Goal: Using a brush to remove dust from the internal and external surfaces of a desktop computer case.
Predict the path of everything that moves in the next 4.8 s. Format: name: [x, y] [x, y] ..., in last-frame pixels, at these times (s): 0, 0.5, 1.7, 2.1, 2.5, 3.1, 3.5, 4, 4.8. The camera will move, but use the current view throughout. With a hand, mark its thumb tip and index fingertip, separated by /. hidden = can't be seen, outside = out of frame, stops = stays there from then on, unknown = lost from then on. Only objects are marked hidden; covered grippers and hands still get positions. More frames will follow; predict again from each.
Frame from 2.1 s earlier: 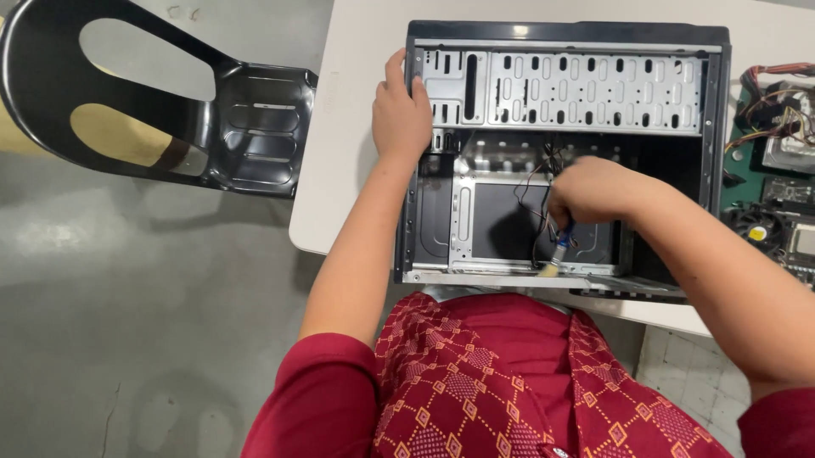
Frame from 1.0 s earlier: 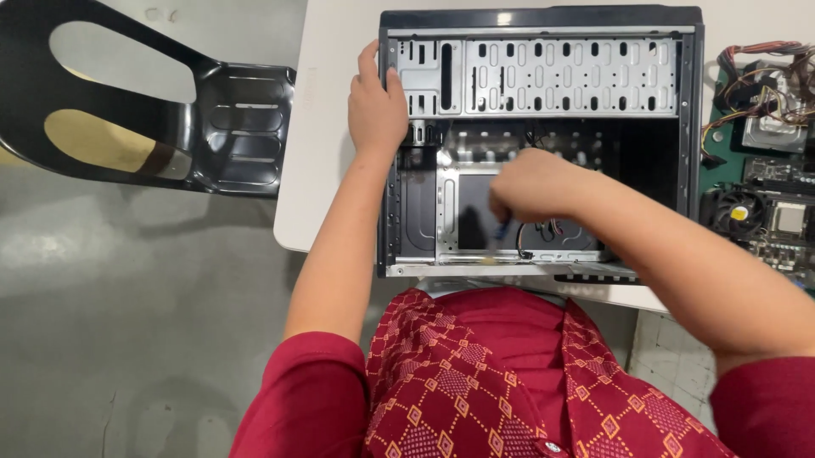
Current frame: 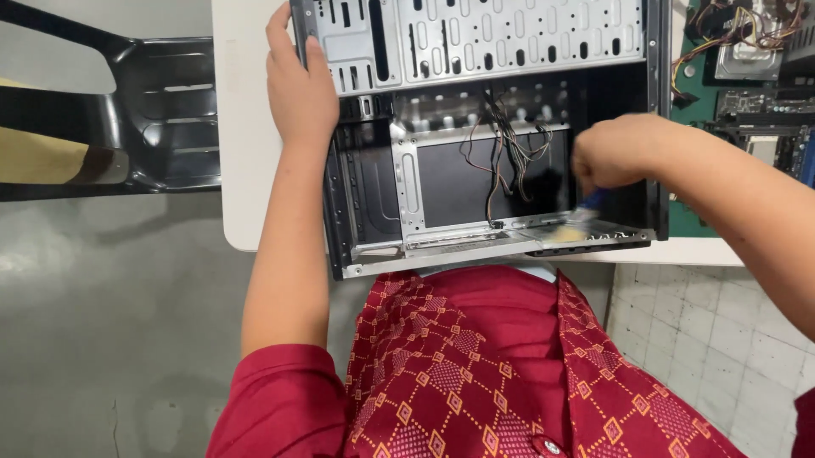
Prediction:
open black desktop computer case: [490, 117] [488, 117] [484, 108] [492, 103] stops
blue and yellow paintbrush: [591, 202] [579, 202] [604, 181] [560, 166] [566, 179] [591, 180] [601, 174] [587, 176] [497, 171]
right hand: [602, 179]/[585, 197] [622, 168]/[579, 196] [579, 177]/[601, 177] [553, 141]/[557, 152] [546, 164]/[551, 170] [567, 167]/[568, 158] [577, 157]/[595, 156] [564, 160]/[577, 160] [505, 165]/[499, 164]

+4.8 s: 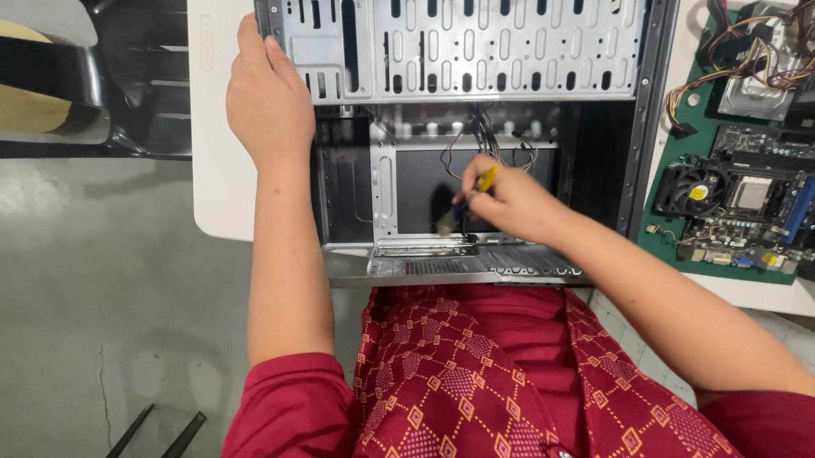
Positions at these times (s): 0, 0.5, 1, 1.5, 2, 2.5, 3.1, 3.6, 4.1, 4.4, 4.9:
blue and yellow paintbrush: [465, 202] [512, 171] [457, 195] [435, 202] [433, 186] [394, 222] [414, 202] [434, 213] [440, 214] [434, 205] [434, 201]
right hand: [473, 198]/[468, 195] [501, 179]/[499, 163] [456, 186]/[449, 191] [448, 200]/[433, 194] [440, 181]/[439, 170] [397, 222]/[393, 219] [420, 195]/[417, 191] [453, 216]/[434, 209] [446, 211]/[461, 212] [437, 203]/[464, 211] [438, 200]/[454, 197]

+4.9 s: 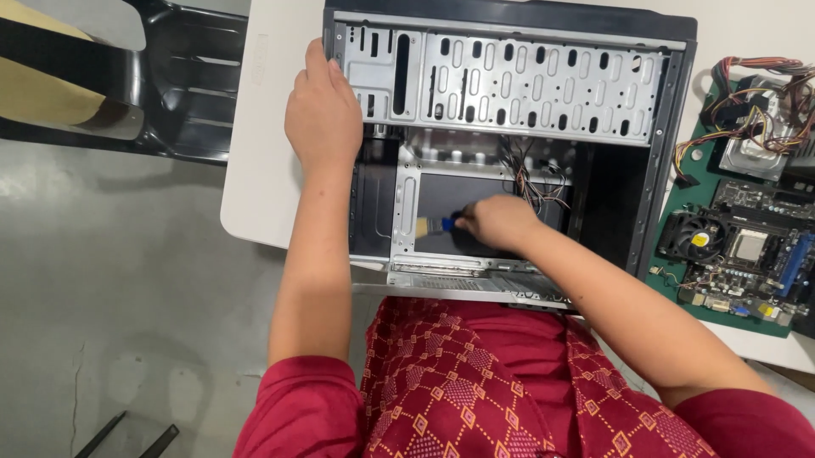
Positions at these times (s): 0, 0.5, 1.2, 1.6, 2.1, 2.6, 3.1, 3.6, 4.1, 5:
blue and yellow paintbrush: [452, 224] [462, 221] [460, 190] [457, 190] [449, 226] [450, 215] [455, 190] [451, 195] [440, 214] [481, 217]
right hand: [457, 223]/[471, 222] [467, 220]/[484, 225] [467, 194]/[486, 201] [465, 195]/[484, 201] [454, 229]/[471, 232] [455, 218]/[473, 219] [462, 193]/[480, 200] [465, 173]/[462, 174] [427, 204]/[436, 214] [472, 217]/[480, 228]

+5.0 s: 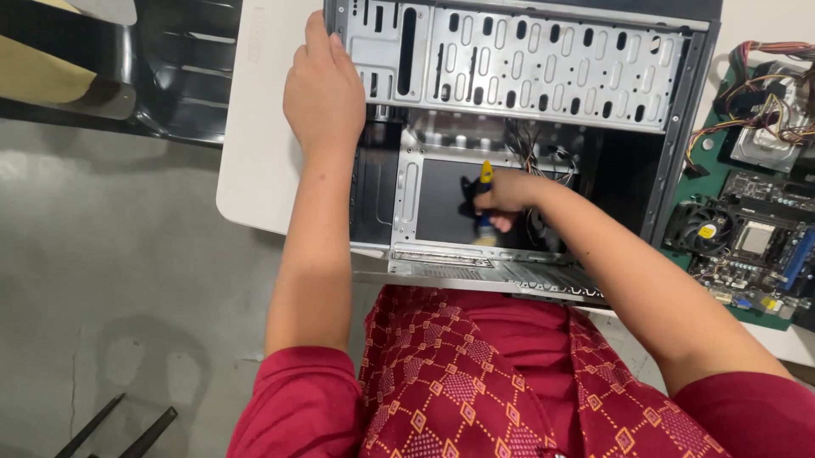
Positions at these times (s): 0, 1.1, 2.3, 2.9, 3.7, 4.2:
blue and yellow paintbrush: [485, 205] [490, 205] [469, 209] [454, 208] [454, 211] [490, 201]
right hand: [476, 204]/[484, 216] [479, 207]/[488, 216] [469, 232]/[476, 237] [457, 227]/[459, 228] [468, 230]/[451, 224] [489, 217]/[488, 216]

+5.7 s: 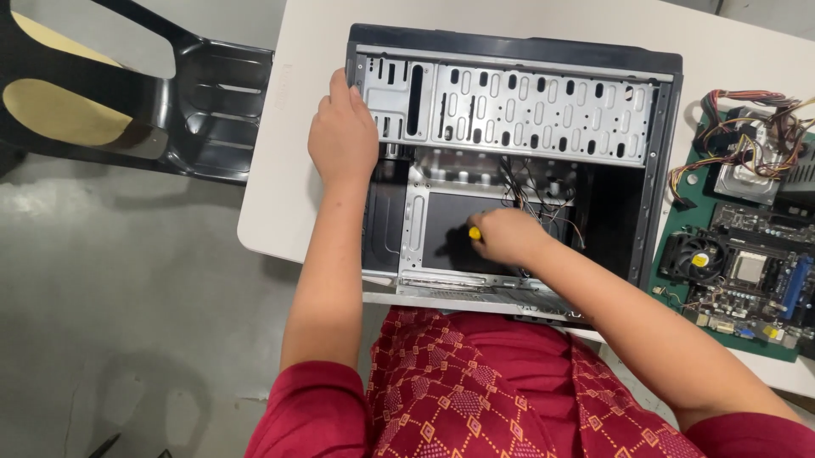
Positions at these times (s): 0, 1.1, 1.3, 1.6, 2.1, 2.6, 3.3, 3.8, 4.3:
blue and yellow paintbrush: [481, 230] [462, 240] [461, 241] [464, 231] [488, 194] [500, 195] [574, 235] [553, 237] [546, 266]
right hand: [477, 244]/[482, 233] [483, 256]/[461, 249] [468, 253]/[456, 250] [472, 247]/[460, 243] [483, 196]/[487, 196] [494, 198]/[494, 188] [577, 257]/[599, 253] [574, 232]/[570, 238] [560, 268]/[562, 274]

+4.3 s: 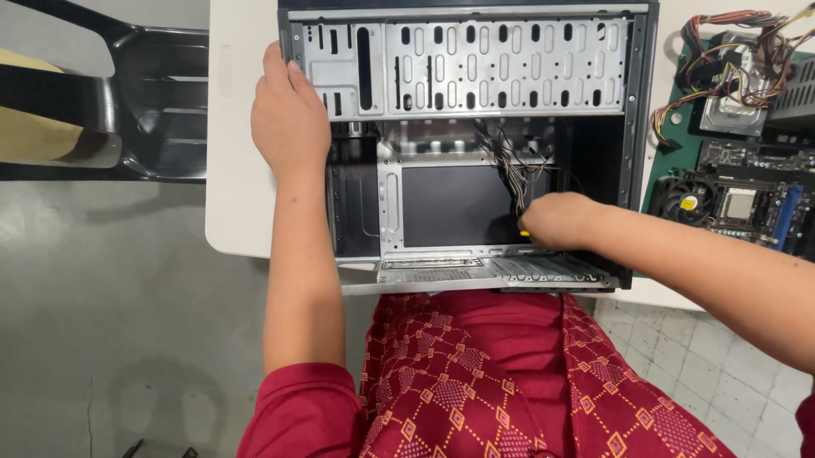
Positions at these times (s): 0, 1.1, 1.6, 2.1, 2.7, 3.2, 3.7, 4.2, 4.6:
open black desktop computer case: [470, 142] [462, 146] [462, 146] [462, 146] [458, 130] [455, 136] [468, 149] stops
blue and yellow paintbrush: [528, 232] [534, 190] [518, 185] [573, 225] [558, 239] [561, 163] [557, 213] [591, 206] [602, 235]
left hand: [289, 69]/[276, 48] [411, 114]/[408, 117] [541, 179]/[533, 181] [570, 229]/[576, 228] [568, 250]/[570, 253] [587, 172]/[581, 156] [580, 196]/[574, 209] [599, 191]/[606, 193] [562, 278]/[548, 246]
right hand: [543, 232]/[546, 237] [544, 194]/[549, 184] [561, 269]/[547, 243] [710, 241]/[712, 225] [627, 240]/[623, 212] [626, 241]/[622, 213] [544, 265]/[553, 233] [579, 246]/[586, 224] [599, 258]/[603, 229]

